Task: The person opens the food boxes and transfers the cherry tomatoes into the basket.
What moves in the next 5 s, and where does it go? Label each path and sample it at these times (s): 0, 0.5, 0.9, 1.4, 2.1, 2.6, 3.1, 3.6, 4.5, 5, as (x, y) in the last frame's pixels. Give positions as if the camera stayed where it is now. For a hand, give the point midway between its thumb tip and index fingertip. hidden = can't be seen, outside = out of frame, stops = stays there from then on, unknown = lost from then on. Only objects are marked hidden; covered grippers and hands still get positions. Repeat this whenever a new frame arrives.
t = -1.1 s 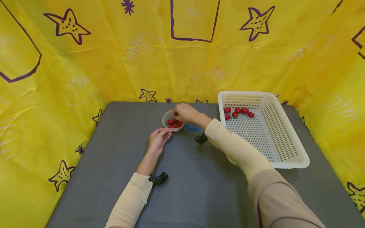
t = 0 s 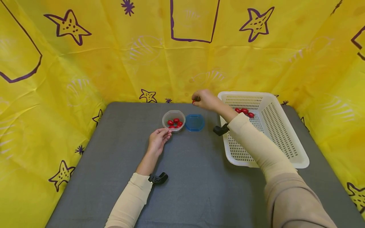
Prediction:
red cherry tomato: (196, 99) (207, 97) (217, 97) (229, 100) (238, 108) (239, 114) (239, 116) (244, 119) stops
right hand: (191, 102) (202, 100) (211, 99) (225, 101) (235, 109) (238, 116) (239, 116) (243, 112) (224, 100) (210, 98)

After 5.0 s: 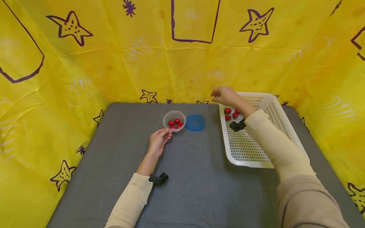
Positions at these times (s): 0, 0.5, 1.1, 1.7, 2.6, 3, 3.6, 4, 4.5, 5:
red cherry tomato: (172, 127) (172, 127) (172, 127) (172, 127) (172, 127) (170, 126) (171, 122) (172, 118) (172, 118) (180, 114)
right hand: (210, 98) (196, 101) (182, 109) (170, 120) (168, 128) (168, 128) (166, 126) (168, 123) (170, 119) (177, 115)

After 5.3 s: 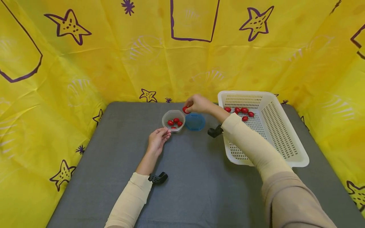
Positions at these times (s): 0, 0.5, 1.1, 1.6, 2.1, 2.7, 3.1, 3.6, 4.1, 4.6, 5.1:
red cherry tomato: (186, 110) (199, 102) (220, 98) (234, 102) (250, 107) (255, 110) (256, 113) (257, 113) stops
right hand: (183, 110) (197, 103) (220, 98) (234, 101) (249, 107) (257, 111) (259, 113) (257, 110) (244, 98) (225, 91) (207, 93)

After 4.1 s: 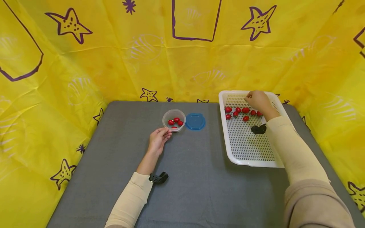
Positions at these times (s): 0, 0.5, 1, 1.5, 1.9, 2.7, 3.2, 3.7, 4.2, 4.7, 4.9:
right hand: (245, 98) (226, 91) (208, 92) (190, 99) (180, 105) (168, 116) (166, 122) (167, 125) (167, 125) (165, 121) (166, 119)

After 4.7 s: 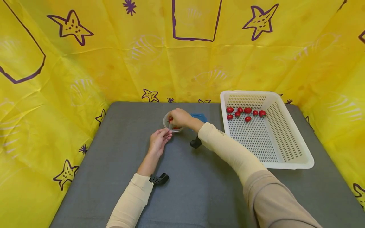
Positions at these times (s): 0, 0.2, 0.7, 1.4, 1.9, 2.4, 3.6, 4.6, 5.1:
red cherry tomato: (171, 119) (171, 117) (178, 106) (197, 94) (213, 94) (230, 99) (253, 110) (251, 117) (251, 117)
right hand: (167, 121) (167, 119) (174, 109) (195, 95) (211, 93) (228, 98) (251, 114) (250, 112) (244, 104)

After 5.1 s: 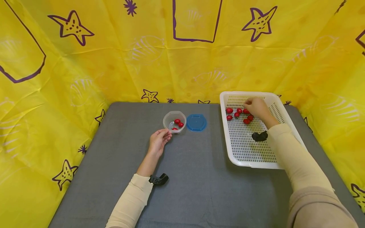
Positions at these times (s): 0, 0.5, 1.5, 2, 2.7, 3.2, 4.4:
right hand: (243, 105) (230, 100) (199, 99) (186, 105) (173, 118) (171, 125) (168, 128)

